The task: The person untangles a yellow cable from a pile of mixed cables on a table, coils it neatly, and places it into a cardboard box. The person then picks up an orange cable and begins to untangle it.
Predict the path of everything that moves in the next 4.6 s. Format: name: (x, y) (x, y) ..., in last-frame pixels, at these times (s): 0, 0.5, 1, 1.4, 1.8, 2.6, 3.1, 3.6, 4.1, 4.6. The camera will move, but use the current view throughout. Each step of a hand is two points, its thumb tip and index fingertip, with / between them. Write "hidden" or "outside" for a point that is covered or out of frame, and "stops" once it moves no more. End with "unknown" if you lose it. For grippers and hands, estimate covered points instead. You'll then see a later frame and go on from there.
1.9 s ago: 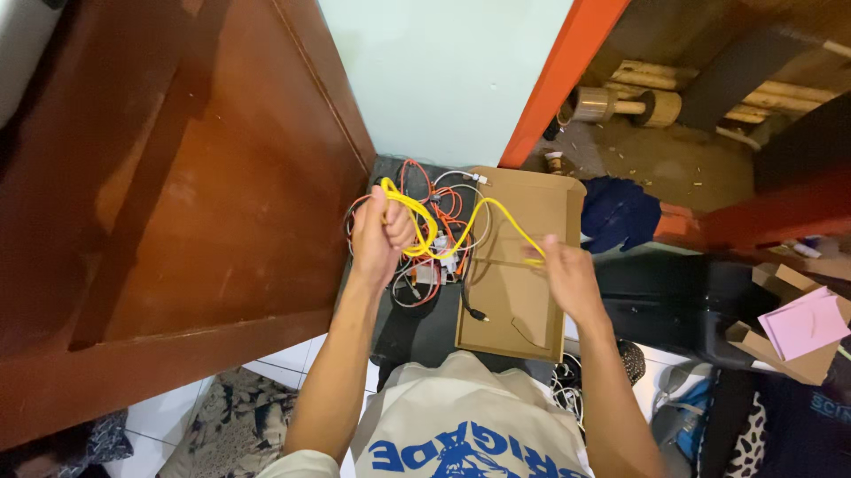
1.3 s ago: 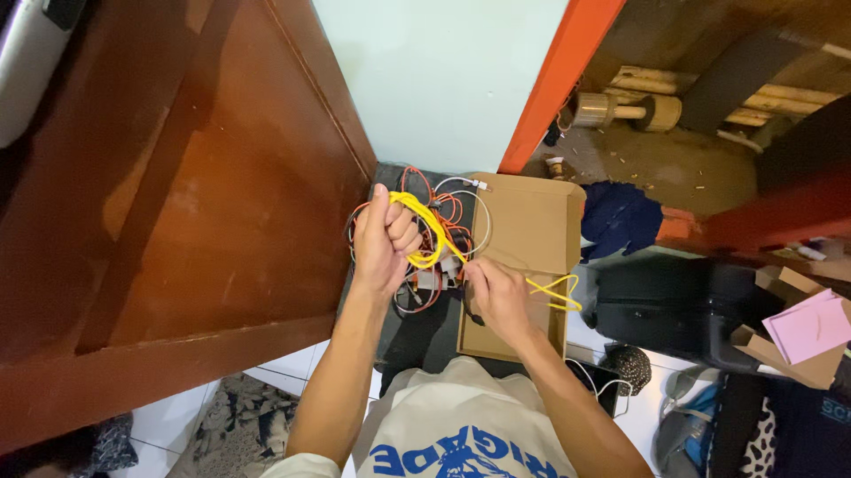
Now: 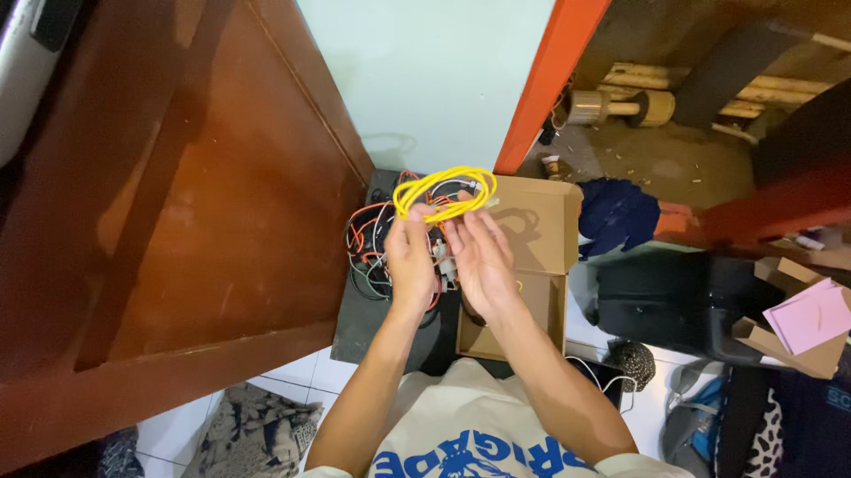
yellow ethernet cable: (445, 194) (480, 203) (456, 210) (452, 213) (447, 213) (425, 230) (429, 239) (412, 230) (398, 235) (429, 230)
left hand: (414, 210)/(432, 212) (443, 232)/(457, 247) (439, 223)/(444, 214) (423, 224)/(435, 231) (418, 227)/(427, 235) (366, 189)/(378, 223) (385, 195)/(396, 225) (362, 184)/(374, 216) (364, 184)/(371, 213) (386, 203)/(403, 222)
right hand: (475, 217)/(465, 198) (488, 201)/(477, 200) (460, 217)/(449, 219) (469, 224)/(448, 212) (450, 233)/(448, 224) (479, 248)/(468, 234) (504, 249)/(492, 239) (518, 222)/(509, 219) (512, 239)/(532, 236) (451, 277)/(457, 257)

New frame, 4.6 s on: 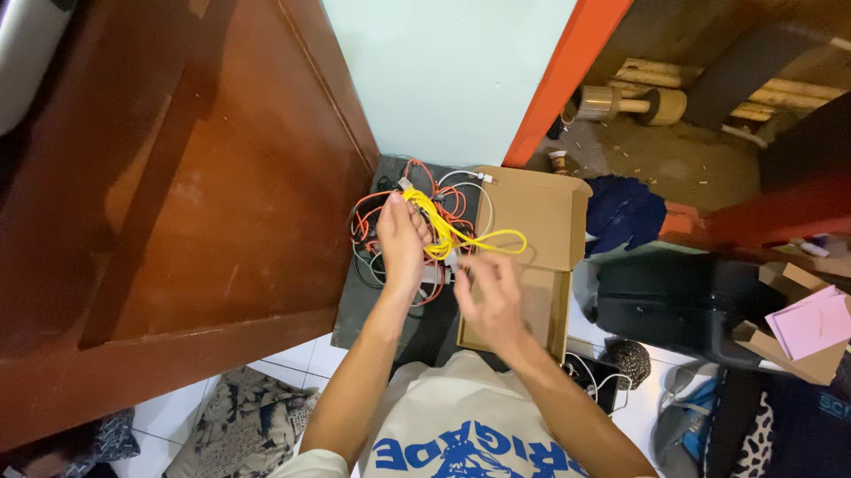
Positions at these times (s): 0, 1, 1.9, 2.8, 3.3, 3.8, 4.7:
yellow ethernet cable: (436, 223) (429, 219) (407, 200) (351, 173) (448, 208) (466, 231) (464, 242)
left hand: (394, 194)/(410, 214) (364, 187)/(387, 205) (348, 188)/(370, 199) (282, 170)/(305, 175) (394, 195)/(411, 203) (410, 209)/(428, 224) (415, 216)/(437, 226)
right hand: (457, 272)/(466, 252) (491, 261)/(471, 263) (492, 278)/(484, 281) (518, 291)/(528, 296) (481, 270)/(469, 256) (519, 239)/(515, 223) (467, 265)/(455, 263)

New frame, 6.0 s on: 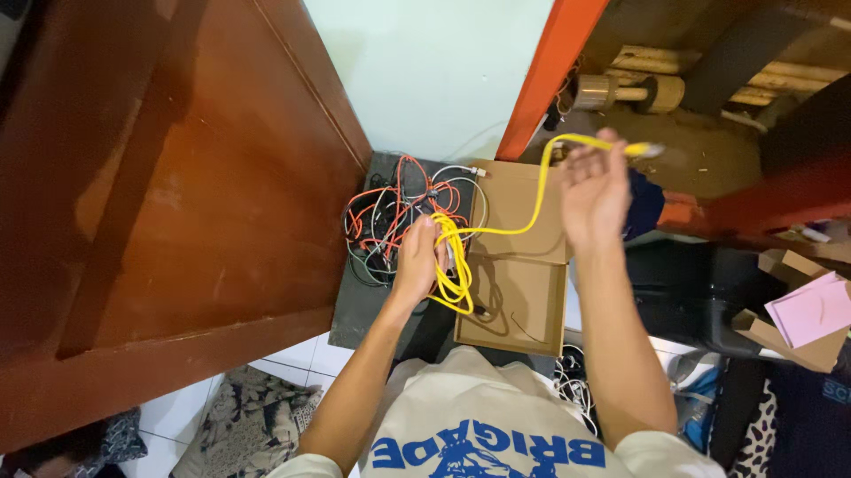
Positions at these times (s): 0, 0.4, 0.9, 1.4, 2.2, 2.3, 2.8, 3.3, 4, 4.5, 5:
yellow ethernet cable: (453, 260) (461, 257) (454, 267) (454, 262) (462, 219) (458, 218) (443, 223) (447, 214) (449, 229) (453, 245) (440, 223)
left hand: (429, 220)/(440, 240) (452, 212)/(451, 228) (454, 220)/(455, 239) (458, 232)/(456, 250) (453, 217)/(461, 223) (448, 215)/(457, 220) (381, 198)/(407, 230) (393, 200)/(422, 218) (395, 185)/(396, 227) (413, 198)/(419, 238) (388, 187)/(392, 221)
right hand: (620, 147)/(605, 142) (490, 226)/(486, 235) (486, 226)/(479, 234) (555, 181)/(544, 194) (469, 245)/(472, 245) (461, 251)/(476, 239) (468, 250)/(471, 246) (451, 242)/(462, 218) (472, 248)/(465, 231) (497, 226)/(485, 233) (488, 235)/(480, 231)

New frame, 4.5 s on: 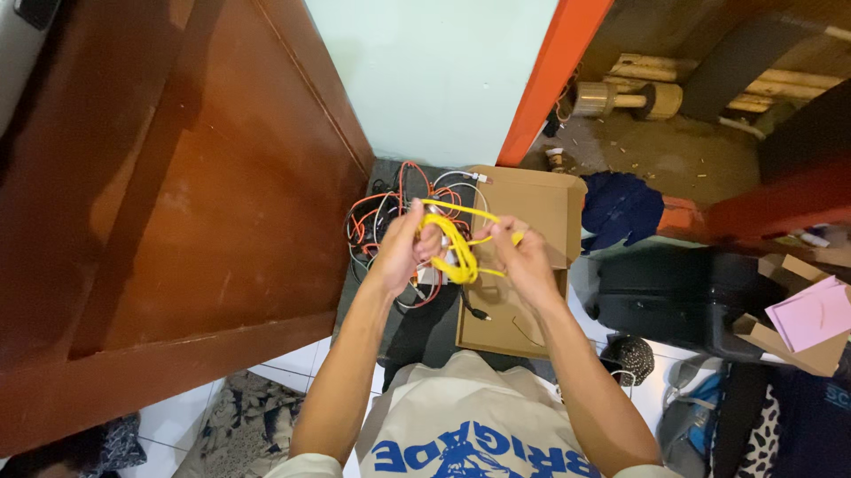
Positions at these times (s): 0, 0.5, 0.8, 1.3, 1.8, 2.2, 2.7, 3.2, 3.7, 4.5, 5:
yellow ethernet cable: (455, 246) (441, 223) (443, 222) (458, 226) (468, 238) (468, 222) (464, 226) (450, 244) (406, 233) (446, 219) (459, 211)
left hand: (415, 199)/(421, 238) (390, 188)/(393, 222) (386, 187)/(403, 210) (403, 189)/(412, 221) (425, 199)/(431, 230) (422, 202)/(435, 226) (426, 210)/(438, 233) (435, 223)/(444, 234) (364, 215)/(374, 223) (405, 220)/(412, 223) (428, 221)/(440, 206)
right hand: (498, 227)/(487, 234) (489, 236)/(482, 232) (501, 231)/(502, 226) (493, 233)/(484, 217) (483, 253)/(467, 244) (475, 248)/(473, 215) (481, 241)/(476, 214) (481, 243)/(472, 244) (659, 204)/(642, 204) (552, 224)/(534, 224) (456, 267)/(447, 243)

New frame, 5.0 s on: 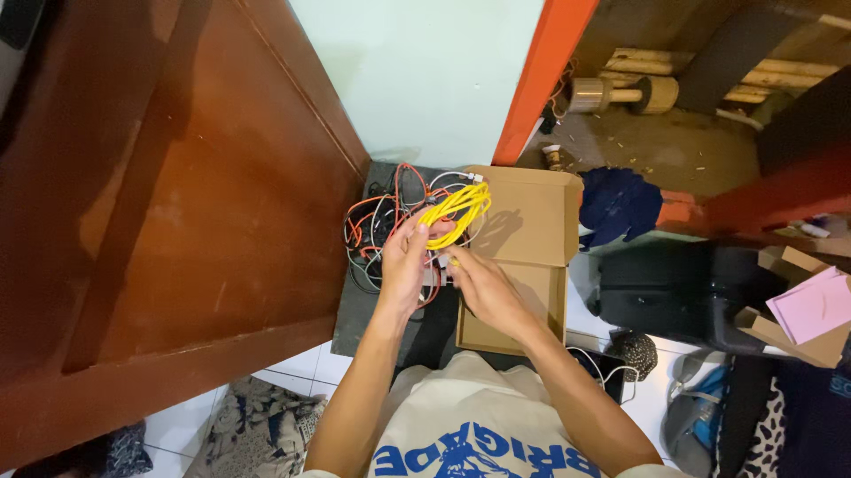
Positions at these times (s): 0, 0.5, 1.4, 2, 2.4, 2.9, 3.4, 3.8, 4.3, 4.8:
yellow ethernet cable: (455, 214) (463, 222) (452, 223) (435, 248) (437, 230) (418, 245) (426, 223) (436, 224) (454, 232) (470, 261)
left hand: (424, 224)/(436, 209) (429, 239)/(445, 232) (431, 239)/(425, 223) (416, 220)/(445, 214) (389, 206)/(403, 204) (374, 215)/(379, 217) (386, 207)/(389, 203) (398, 208)/(407, 197) (415, 221)/(431, 214) (452, 246)/(470, 236)
right hand: (453, 270)/(444, 246) (465, 241)/(455, 233) (452, 252)/(466, 239) (463, 257)/(455, 231) (501, 239)/(488, 229) (671, 201)/(640, 208) (485, 267)/(478, 252) (453, 269)/(456, 253) (498, 224)/(501, 222) (494, 228)/(482, 227)

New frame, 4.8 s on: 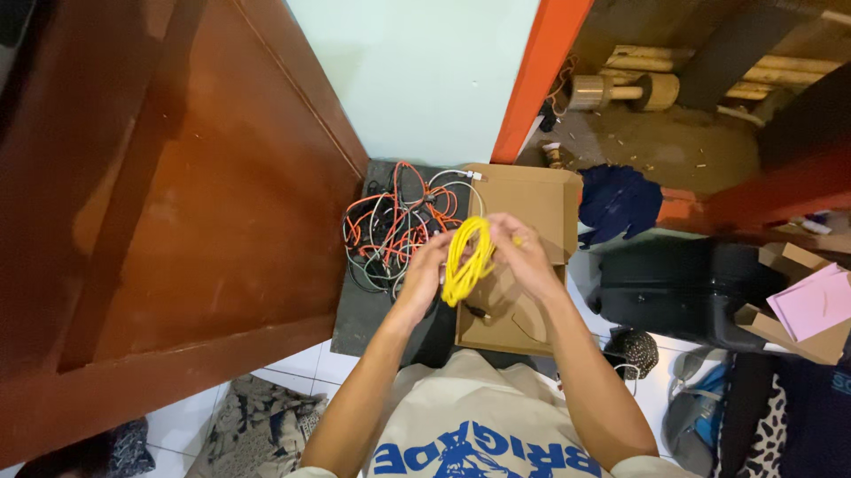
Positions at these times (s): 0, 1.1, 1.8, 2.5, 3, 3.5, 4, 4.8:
yellow ethernet cable: (467, 259) (427, 237) (444, 238) (456, 241) (454, 242) (462, 244) (455, 221) (462, 213)
left hand: (448, 245)/(467, 235) (383, 199)/(397, 195) (417, 207)/(415, 201) (438, 219)/(443, 223) (438, 218)/(437, 224) (451, 239)/(448, 238) (439, 218)/(433, 220) (442, 218)/(459, 215)
right hand: (490, 226)/(478, 225) (455, 266)/(455, 268) (465, 243)/(449, 240) (474, 260)/(466, 226) (472, 260)/(467, 235) (471, 253)/(472, 233) (492, 237)/(496, 217) (479, 236)/(473, 226)

